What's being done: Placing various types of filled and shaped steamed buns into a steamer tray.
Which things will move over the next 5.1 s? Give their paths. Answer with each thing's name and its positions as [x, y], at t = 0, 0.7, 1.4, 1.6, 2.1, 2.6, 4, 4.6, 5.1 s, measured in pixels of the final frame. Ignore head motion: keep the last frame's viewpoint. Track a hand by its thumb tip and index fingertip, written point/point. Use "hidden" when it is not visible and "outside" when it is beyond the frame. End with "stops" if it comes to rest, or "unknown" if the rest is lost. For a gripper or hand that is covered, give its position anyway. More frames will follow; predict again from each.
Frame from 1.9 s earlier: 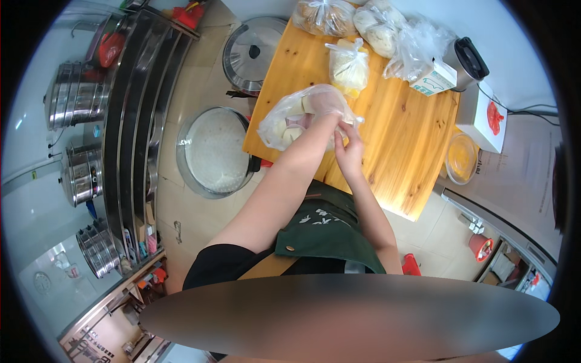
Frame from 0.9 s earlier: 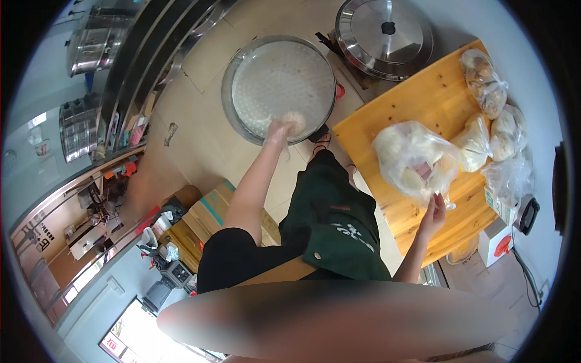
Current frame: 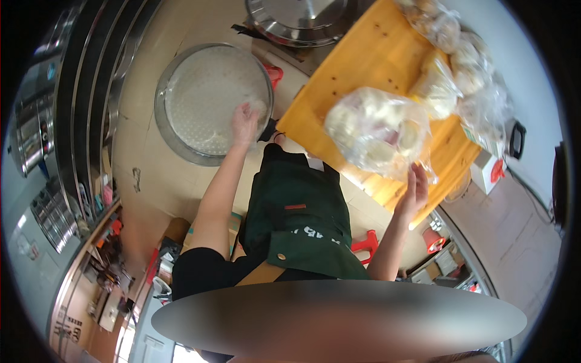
white folded bun: hidden hidden hidden hidden [403, 144] [234, 120] [263, 95] stops
clear plastic bag of white and purple buns: [377, 131] [367, 120] [365, 119] [365, 117] [358, 121] [376, 128] [373, 127] [376, 131] [376, 131]
left hand: [257, 111]/[249, 104] [394, 104]/[391, 88] [390, 104]/[381, 93] [382, 108]/[376, 91] [381, 154]/[375, 118] [244, 129]/[227, 118] [304, 127]/[305, 117] [255, 111]/[244, 101] [258, 101]/[254, 83]
right hand: [412, 174]/[419, 165] [414, 167]/[422, 157] [407, 163]/[415, 153] [409, 162]/[418, 152] [410, 161]/[419, 152] [420, 168]/[430, 161] [418, 178]/[432, 169] [423, 202]/[433, 198] [303, 183]/[302, 170]

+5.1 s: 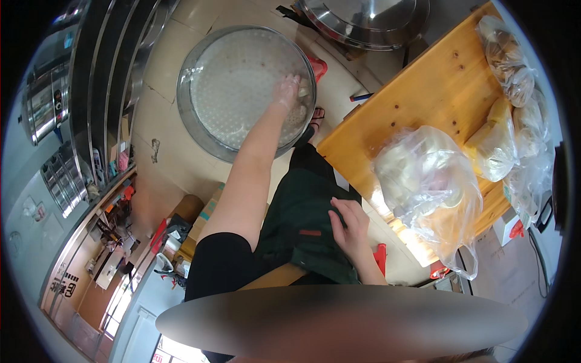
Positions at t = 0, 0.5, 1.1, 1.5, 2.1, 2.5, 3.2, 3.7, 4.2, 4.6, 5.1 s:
white folded bun: [300, 89] [275, 113] [279, 116] [279, 114] [285, 95] [293, 91] [292, 85] stops
white folded bun: [436, 156] [436, 156] [436, 156] [436, 156] [436, 156] [436, 156] [436, 156] [433, 165] [431, 174] [343, 189] [278, 140]
clear plastic bag of white and purple buns: [425, 180] [425, 180] [425, 180] [425, 180] [425, 180] [425, 180] [435, 194] [417, 175] stops
left hand: [295, 96]/[294, 76] [279, 129]/[274, 100] [285, 136]/[274, 104] [284, 133]/[271, 102] [277, 103]/[276, 84] [288, 94]/[290, 80] [376, 208]/[387, 209] [421, 126]/[411, 104] [430, 183]/[427, 144] [326, 211]/[343, 168] [285, 163]/[260, 127]
right hand: [332, 213]/[335, 201] [285, 134]/[295, 116] [292, 130]/[298, 124] [293, 128]/[297, 119] [288, 167]/[291, 160] [305, 192]/[306, 185] [359, 226]/[363, 221] [370, 234]/[374, 227] [367, 229]/[371, 223] [343, 217]/[346, 208] [294, 156]/[302, 134]

